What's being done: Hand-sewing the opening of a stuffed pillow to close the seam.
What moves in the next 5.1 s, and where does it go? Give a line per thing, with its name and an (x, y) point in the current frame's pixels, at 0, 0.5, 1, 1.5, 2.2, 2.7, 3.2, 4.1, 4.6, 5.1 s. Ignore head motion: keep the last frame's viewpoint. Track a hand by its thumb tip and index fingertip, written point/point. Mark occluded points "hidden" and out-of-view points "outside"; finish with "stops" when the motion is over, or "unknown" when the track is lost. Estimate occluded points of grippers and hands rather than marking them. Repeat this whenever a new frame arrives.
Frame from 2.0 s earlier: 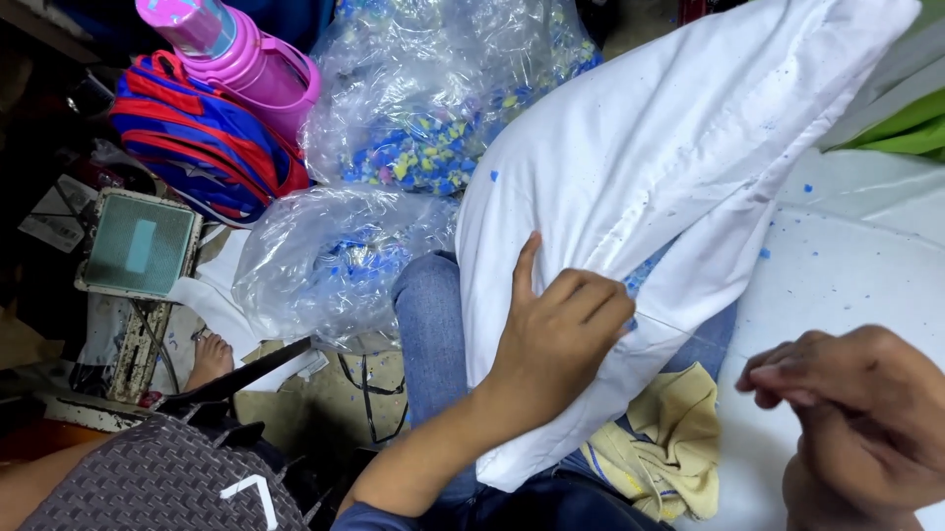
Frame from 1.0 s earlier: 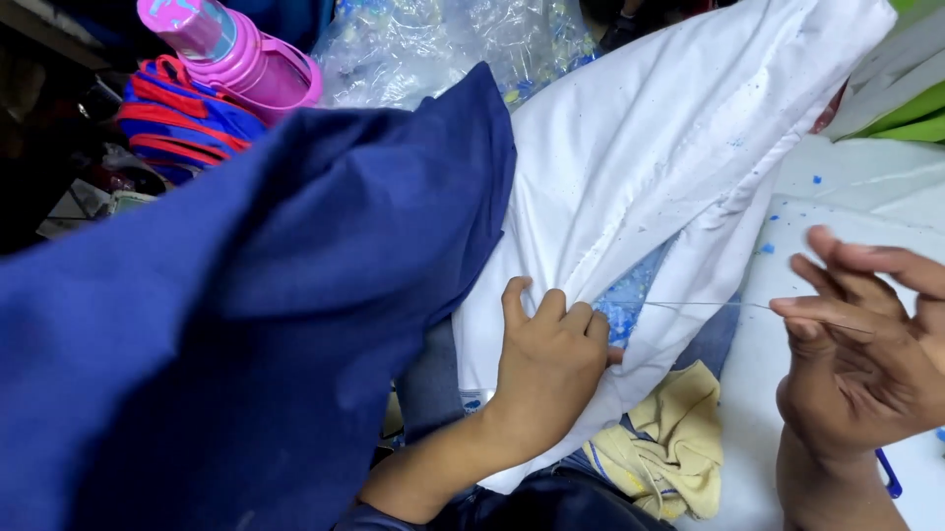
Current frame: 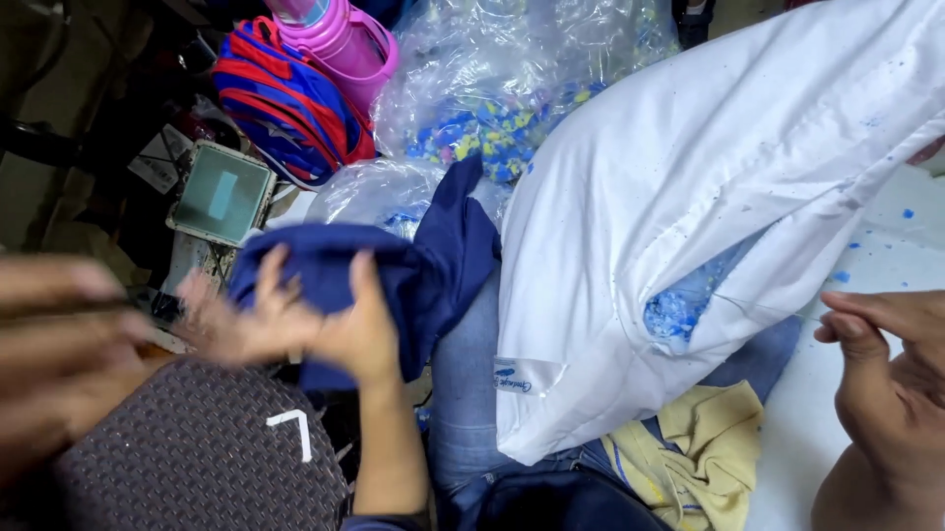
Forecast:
white stuffed pillow: (694, 214) (694, 214) (694, 214) (694, 214) (694, 214) (710, 209) (717, 213) (706, 206) stops
navy blue cloth: (402, 248) (436, 248) (408, 247) (413, 243) (555, 96) outside (932, 317) stops
sewing needle with thread: (890, 327) (847, 316) (810, 307) (821, 297) hidden hidden hidden outside (724, 310) (708, 306)
right hand: (843, 312)/(845, 298) (792, 321)/(788, 303) (831, 319)/(823, 300) (826, 313)/(838, 299) (693, 193)/(755, 95) (855, 285)/(905, 268) unknown

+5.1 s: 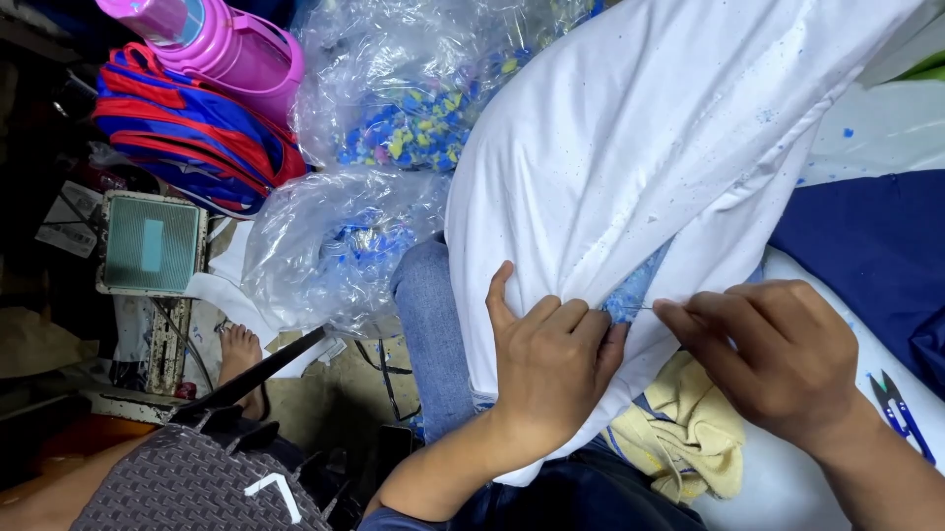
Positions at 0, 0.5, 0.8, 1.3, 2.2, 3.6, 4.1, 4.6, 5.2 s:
white stuffed pillow: (638, 189) (638, 183) (641, 186) (636, 187) (636, 216) (593, 335) (596, 493) (596, 493) (614, 344)
sewing needle with thread: (647, 308) (626, 303) (636, 301) (630, 305) (629, 300) (626, 291) (640, 331) (659, 389) (748, 443)
left hand: (620, 321)/(604, 336) (609, 320)/(605, 319) (602, 309)/(568, 306) (583, 302)/(572, 309) (586, 323)/(576, 317) (573, 285)/(569, 290) (570, 366)/(570, 361) unknown
right hand: (676, 309)/(681, 306) (649, 314)/(636, 298) (662, 305)/(649, 300) (657, 326)/(641, 310) (649, 306)/(637, 297) (646, 294)/(635, 290) (606, 331)/(595, 333) (669, 369)/(685, 392) (767, 410)/(782, 462)

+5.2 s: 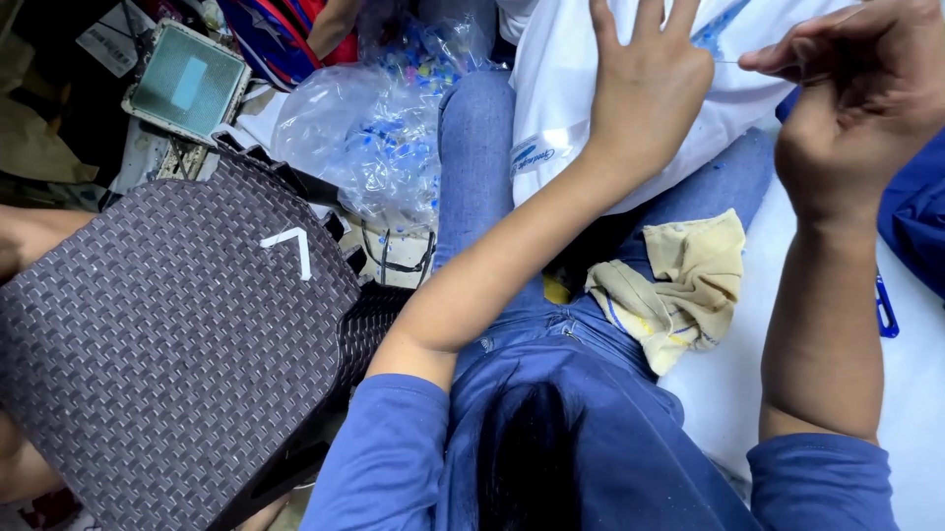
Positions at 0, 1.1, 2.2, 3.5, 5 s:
white stuffed pillow: (679, 74) (671, 78) (711, 10) (708, 25) (712, 10)
sewing needle with thread: (797, 62) hidden (809, 69) (691, 99) (658, 119)
left hand: (684, 60)/(678, 61) outside/(263, 12) (639, 157)/(676, 130) (659, 122)/(632, 113) (656, 111)/(638, 125)
right hand: (817, 39)/(831, 35) (831, 97)/(832, 82) (801, 64)/(829, 59) (722, 96)/(714, 102) (681, 122)/(669, 118)

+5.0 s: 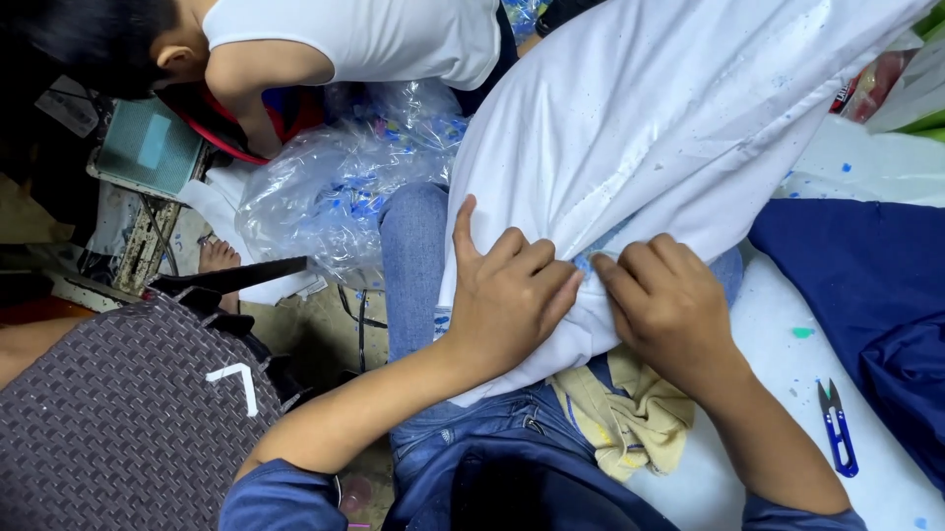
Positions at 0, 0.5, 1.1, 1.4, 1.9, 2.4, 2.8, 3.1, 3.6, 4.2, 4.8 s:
white stuffed pillow: (635, 155) (631, 160) (624, 160) (636, 158) (625, 154) (591, 185) (590, 195) (590, 190) (586, 201) (574, 195) (572, 252)
sewing needle with thread: (588, 260) (598, 272) (592, 270) (591, 263) (579, 264) (572, 254) (586, 235) (585, 215) (577, 221) (566, 211) (575, 253)
left hand: (579, 269)/(565, 273) (560, 254)/(547, 251) (550, 263)/(543, 260) (541, 256)/(546, 253) (541, 262)/(546, 243) (540, 263)/(538, 253) (541, 236)/(540, 236) (543, 223)/(540, 227) (536, 204)/(535, 218) (545, 232)/(538, 223) (566, 269)/(552, 270)
right hand: (611, 267)/(600, 258) (618, 274)/(610, 273) (602, 270)/(602, 267) (601, 263)/(599, 260) (587, 262)/(587, 261) (583, 256)/(581, 256) (605, 239)/(594, 229) (604, 221)/(594, 214) (587, 227)/(580, 218) (581, 217)/(574, 209) (591, 257)/(572, 251)

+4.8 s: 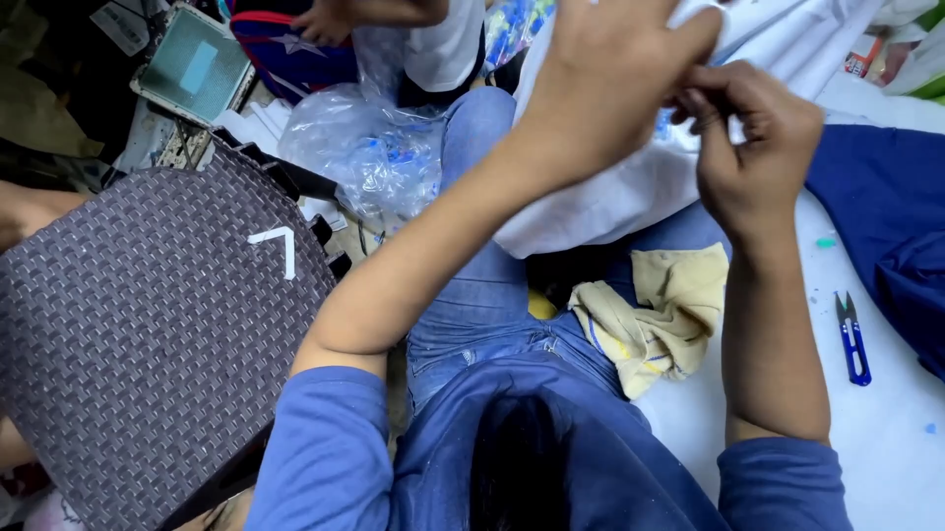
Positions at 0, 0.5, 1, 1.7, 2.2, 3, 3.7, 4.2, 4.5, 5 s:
white stuffed pillow: (679, 89) (664, 81) (658, 75) (652, 70) (647, 76) (653, 70) (657, 72) (661, 79) stops
sewing needle with thread: (682, 89) (753, 89) (675, 126) (662, 122) (643, 130) (654, 124) (641, 126) (645, 123) (641, 124) (647, 140)
left hand: (690, 69)/(688, 47) (658, 156)/(646, 143) (619, 147)/(616, 151) (621, 162)/(611, 130) (635, 164)/(616, 142) (624, 122)/(613, 108) (608, 99)/(603, 96) (612, 106)/(602, 113) (612, 116)/(612, 118) (614, 126)/(608, 131)
right hand: (695, 97)/(682, 83) (746, 115)/(744, 111) (723, 145)/(690, 127) (692, 129)/(680, 120) (659, 144)/(661, 134) (676, 143)/(671, 130) (661, 136)/(658, 129) (666, 133)/(659, 125) (657, 133)/(654, 122) (671, 153)/(661, 140)

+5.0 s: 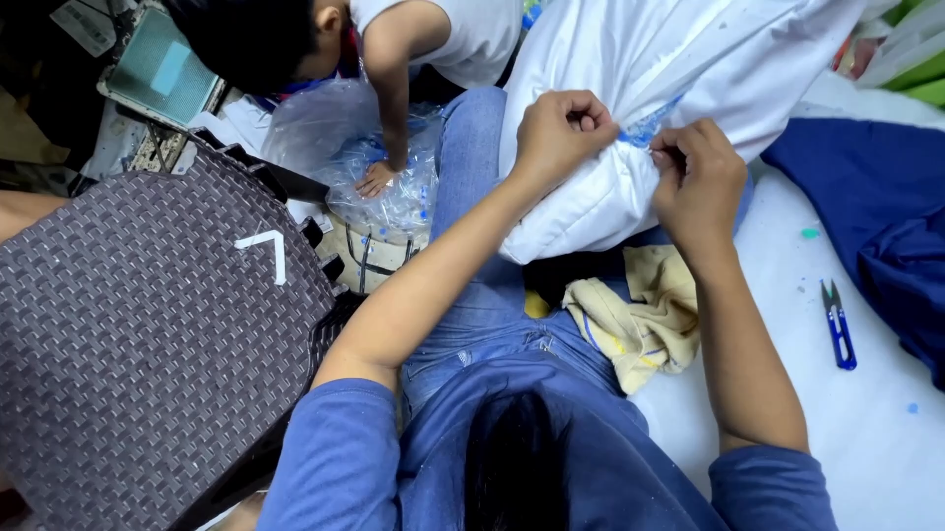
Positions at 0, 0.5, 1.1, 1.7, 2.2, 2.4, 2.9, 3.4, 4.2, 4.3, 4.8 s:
white stuffed pillow: (657, 89) (661, 96) (669, 108) (669, 108) (682, 119) (681, 126) (691, 121) (708, 134) stops
sewing needle with thread: (645, 148) (648, 150) (653, 131) (736, 81) (766, 176) (834, 197) (757, 193) (749, 160) (791, 119) (804, 108) hidden
blue thread snips: (839, 324) (839, 324) (839, 324) (839, 324) (839, 324) (839, 324) (839, 324) (839, 324) (842, 357) (839, 354) (870, 232)
left hand: (611, 133)/(605, 138) (619, 140)/(623, 138) (639, 79)/(636, 84) (699, 72)/(746, 28) (674, 191)/(690, 154) (679, 196)/(697, 135) (655, 178)/(677, 184) (700, 154)/(683, 153) (739, 120)/(727, 143) (754, 112)/(740, 135) (765, 57)/(782, 54)
right hand: (669, 160)/(659, 147) (669, 160)/(659, 147) (665, 140)/(663, 130) (731, 106)/(728, 109) (785, 179)/(764, 162) (837, 155)/(828, 154) (765, 173)/(767, 179) (775, 160)/(779, 157) (821, 372)/(867, 362) (828, 369)/(855, 357) (840, 234)/(835, 214)

